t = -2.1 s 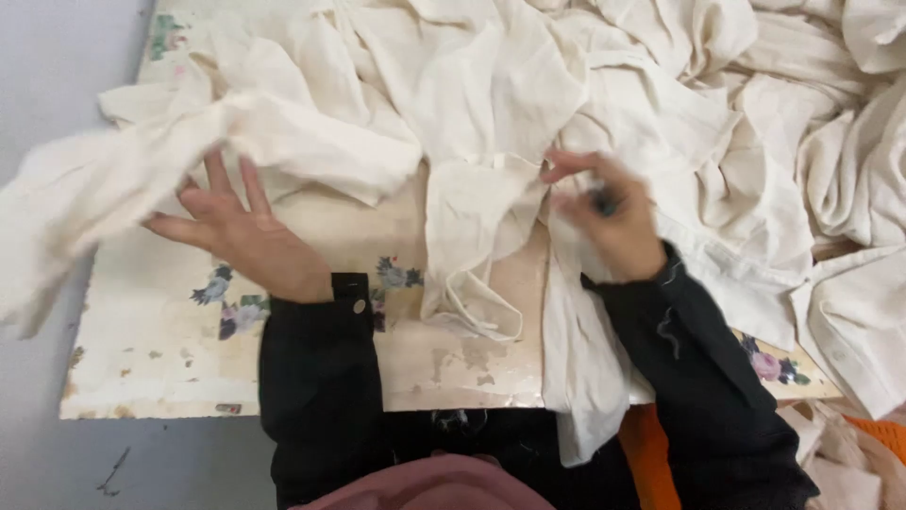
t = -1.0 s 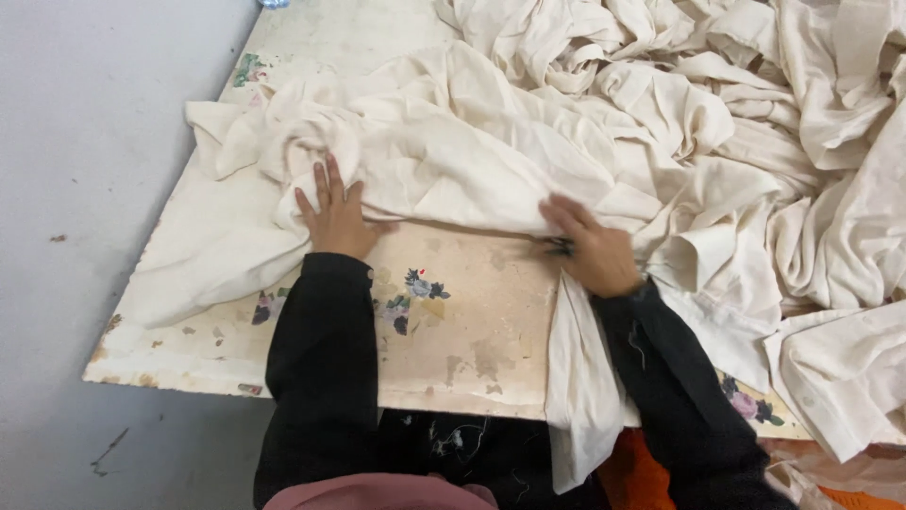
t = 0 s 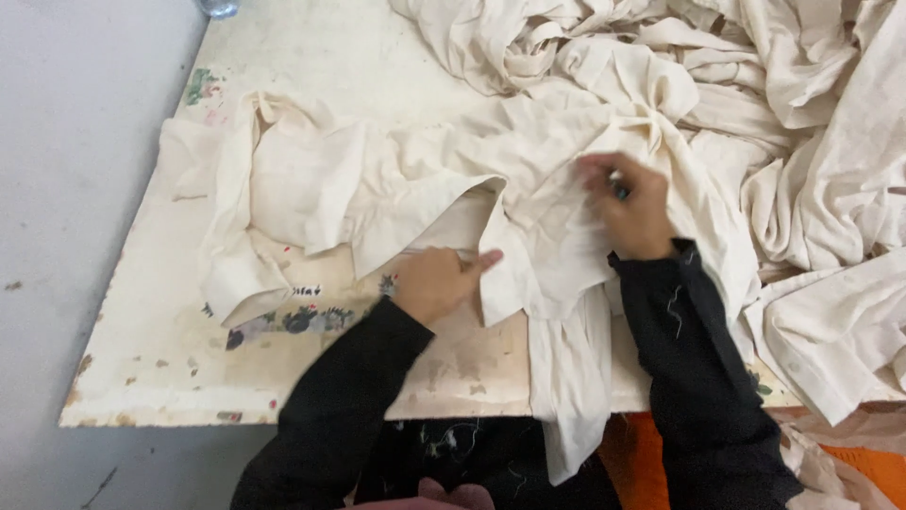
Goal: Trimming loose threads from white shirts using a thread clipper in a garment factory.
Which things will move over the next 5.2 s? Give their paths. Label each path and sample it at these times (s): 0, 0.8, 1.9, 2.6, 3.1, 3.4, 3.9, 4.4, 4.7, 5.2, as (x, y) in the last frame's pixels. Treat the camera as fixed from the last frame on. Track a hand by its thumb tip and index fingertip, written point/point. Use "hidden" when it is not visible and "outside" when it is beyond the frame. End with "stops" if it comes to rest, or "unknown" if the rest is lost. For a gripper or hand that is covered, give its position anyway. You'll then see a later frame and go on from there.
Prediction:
white shirt: (467, 191) (479, 181) (474, 183) (474, 193) (471, 191) (469, 188) (444, 198) (466, 198) (464, 209) (464, 215)
black thread clipper: (619, 187) (560, 269) (556, 236) (570, 243) (533, 239) (544, 253) (529, 278) (547, 269) (627, 270) (545, 242)
left hand: (499, 251)/(461, 298) (495, 237)/(495, 214) (495, 240)/(488, 210) (468, 242)/(497, 230) (469, 240)/(501, 225) (460, 235)/(500, 216) (394, 220)/(403, 209) (500, 256)/(502, 245) (494, 265)/(492, 261) (486, 289)/(486, 281)
right hand: (591, 172)/(585, 158) (522, 251)/(521, 233) (549, 241)/(544, 233) (547, 269)/(558, 230) (525, 247)/(524, 230) (530, 266)/(531, 248) (525, 267)/(505, 261) (502, 266)/(513, 236) (547, 264)/(548, 271) (536, 248)/(544, 228)

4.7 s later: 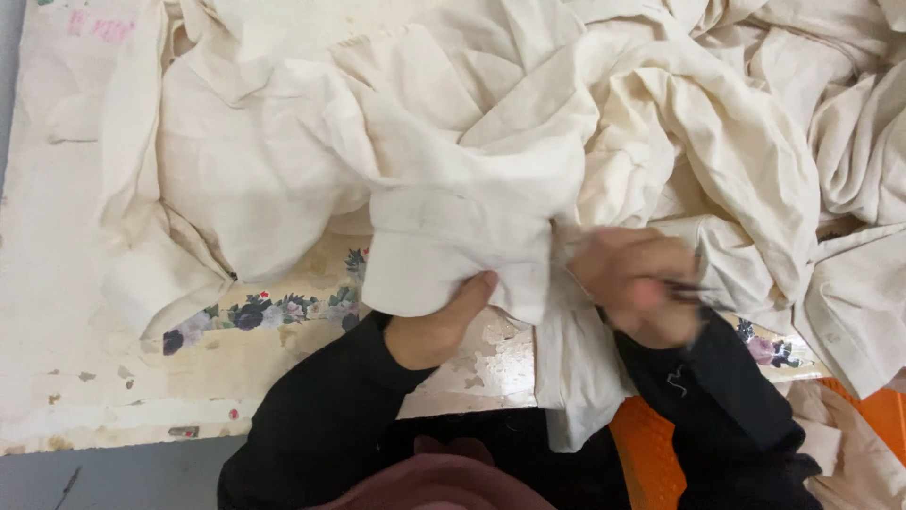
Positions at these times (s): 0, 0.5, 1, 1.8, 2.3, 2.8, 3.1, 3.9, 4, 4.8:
black thread clipper: (685, 292) (566, 243) (562, 257) (625, 296) (586, 231) (583, 223) (564, 237) (545, 249) (543, 247) (545, 280)
left hand: (490, 263)/(486, 243) (479, 286)/(479, 265) (480, 322)/(479, 291) (484, 279)/(473, 236) (496, 272)/(471, 226) (481, 289)/(482, 258) (485, 289)/(490, 264) (500, 285)/(497, 258) (501, 282)/(497, 256) (500, 261)/(484, 222)
right hand: (567, 276)/(567, 278) (552, 251)/(564, 220) (543, 266)/(538, 246) (576, 295)/(577, 311) (534, 270)/(566, 161) (566, 240)/(580, 188) (539, 239)/(552, 203) (527, 258)/(530, 232) (525, 255)/(530, 233) (508, 247)/(509, 247)

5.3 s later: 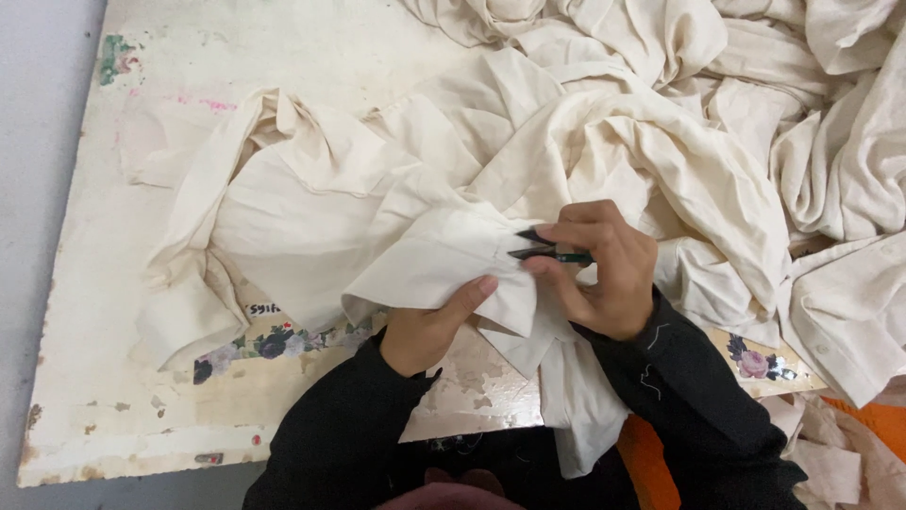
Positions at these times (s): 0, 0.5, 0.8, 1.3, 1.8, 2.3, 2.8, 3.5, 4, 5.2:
black thread clipper: (552, 249) (543, 264) (588, 343) (546, 330) (560, 266) (558, 257) (524, 275) (564, 316) (565, 337) (566, 267)
left hand: (484, 286)/(487, 250) (494, 290)/(500, 263) (472, 261)/(487, 240) (484, 274)/(471, 244) (460, 266)/(465, 239) (453, 252)/(441, 215) (440, 253)/(442, 228) (473, 261)/(469, 228) (466, 256)/(455, 214) (478, 286)/(459, 224)
right hand: (527, 253)/(546, 225) (547, 261)/(538, 257) (546, 349)/(571, 340) (533, 344)/(512, 326) (513, 252)/(520, 239) (537, 282)/(563, 229) (507, 288)/(505, 265) (527, 273)/(512, 279) (517, 326)/(513, 312) (514, 258)/(524, 249)

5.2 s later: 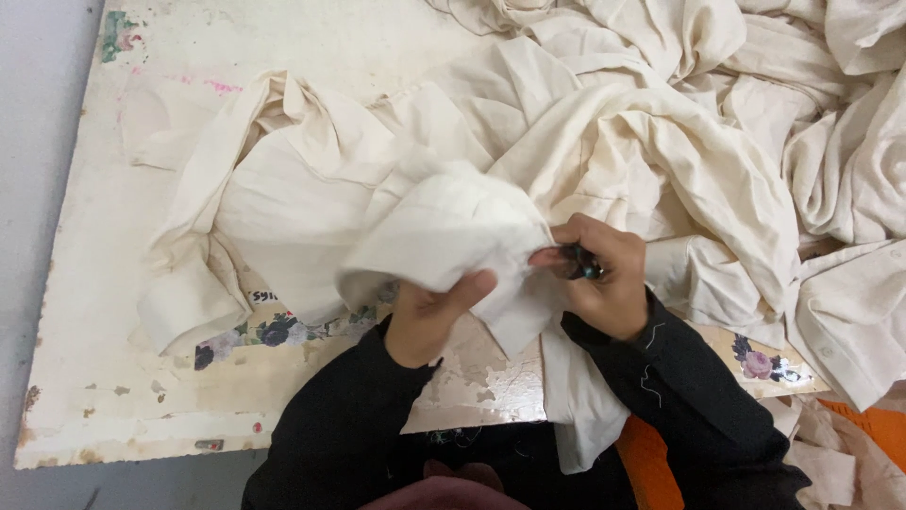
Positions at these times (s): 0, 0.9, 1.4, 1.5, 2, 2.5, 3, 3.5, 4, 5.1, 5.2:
white shirt: (460, 198) (458, 206) (461, 201) (462, 201) (485, 209) (485, 210) (475, 212) (471, 211) (475, 211) (472, 212) (479, 228)
black thread clipper: (580, 262) (595, 267) (716, 267) (653, 281) (701, 318) (568, 323) (592, 285) (577, 339) (547, 318) (594, 263) (581, 273)
left hand: (490, 279)/(471, 215) (519, 293)/(485, 241) (497, 300)/(469, 255) (498, 297)/(482, 249) (503, 298)/(496, 252) (517, 304)/(508, 252) (469, 306)/(478, 294) (500, 302)/(502, 295) (521, 319)/(500, 267) (493, 307)/(495, 282) (501, 327)/(507, 296)
right hand: (527, 251)/(538, 243) (541, 228)/(549, 229) (688, 235)/(645, 249) (602, 256)/(591, 267) (577, 255)/(574, 269) (533, 285)/(528, 274) (549, 246)/(555, 243) (521, 317)/(533, 304) (520, 281)/(527, 276) (535, 273)/(539, 235) (535, 265)/(536, 273)

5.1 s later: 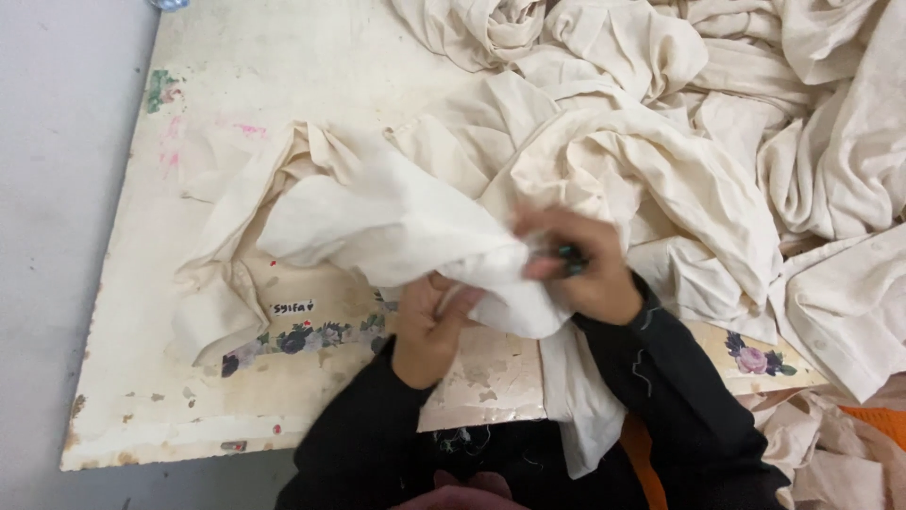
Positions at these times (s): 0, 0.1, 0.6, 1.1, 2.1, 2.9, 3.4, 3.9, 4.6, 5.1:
white shirt: (460, 220) (468, 234) (431, 274) (422, 306) (420, 299) (434, 299) (436, 305) (438, 298) (434, 322) (442, 322)
black thread clipper: (566, 256) (559, 268) (556, 340) outside (457, 440) (518, 458) (472, 443) (511, 444) (548, 356) (523, 447)
left hand: (484, 304)/(486, 282) (494, 323)/(498, 295) (454, 441)/(450, 463) (442, 484)/(416, 427) (448, 475)/(390, 412) (450, 477)/(370, 414) (438, 486)/(359, 421) (433, 489)/(391, 417) (457, 484)/(464, 477) (455, 477)/(459, 472)
right hand: (514, 267)/(519, 235) (517, 263)/(520, 270) (522, 317)/(510, 336) outside (443, 462)/(445, 434) (497, 449)/(481, 474) (462, 464)/(463, 437) (463, 507)/(490, 450) (497, 356)/(528, 392) (459, 448)/(456, 432)

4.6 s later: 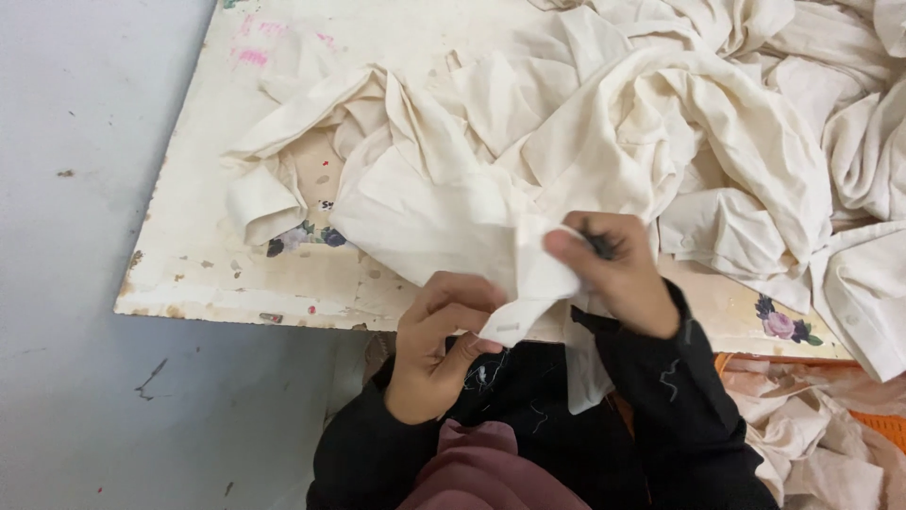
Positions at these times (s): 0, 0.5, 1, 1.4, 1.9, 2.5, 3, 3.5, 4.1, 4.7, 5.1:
black thread clipper: (597, 244) (564, 313) (564, 294) (547, 306) (553, 315) (539, 307) (533, 301) (524, 311) (587, 305) (649, 341) (653, 266)
left hand: (497, 334)/(502, 334) (494, 332)/(496, 333) (479, 339)/(476, 337) (476, 337)/(467, 338) (499, 329)/(493, 334) (490, 322)/(487, 327) (478, 321)/(488, 335) (486, 315)/(486, 331) (461, 315)/(474, 319) (452, 247)/(430, 281) (385, 229)/(365, 265)
right hand: (547, 239)/(570, 278) (501, 309)/(502, 290) (551, 308)/(552, 273) (531, 308)/(530, 289) (512, 361)/(522, 291) (517, 347)/(522, 280) (515, 312)/(511, 301) (509, 324)/(510, 301) (519, 315)/(563, 242) (592, 359)/(626, 265) (651, 249)/(627, 218)

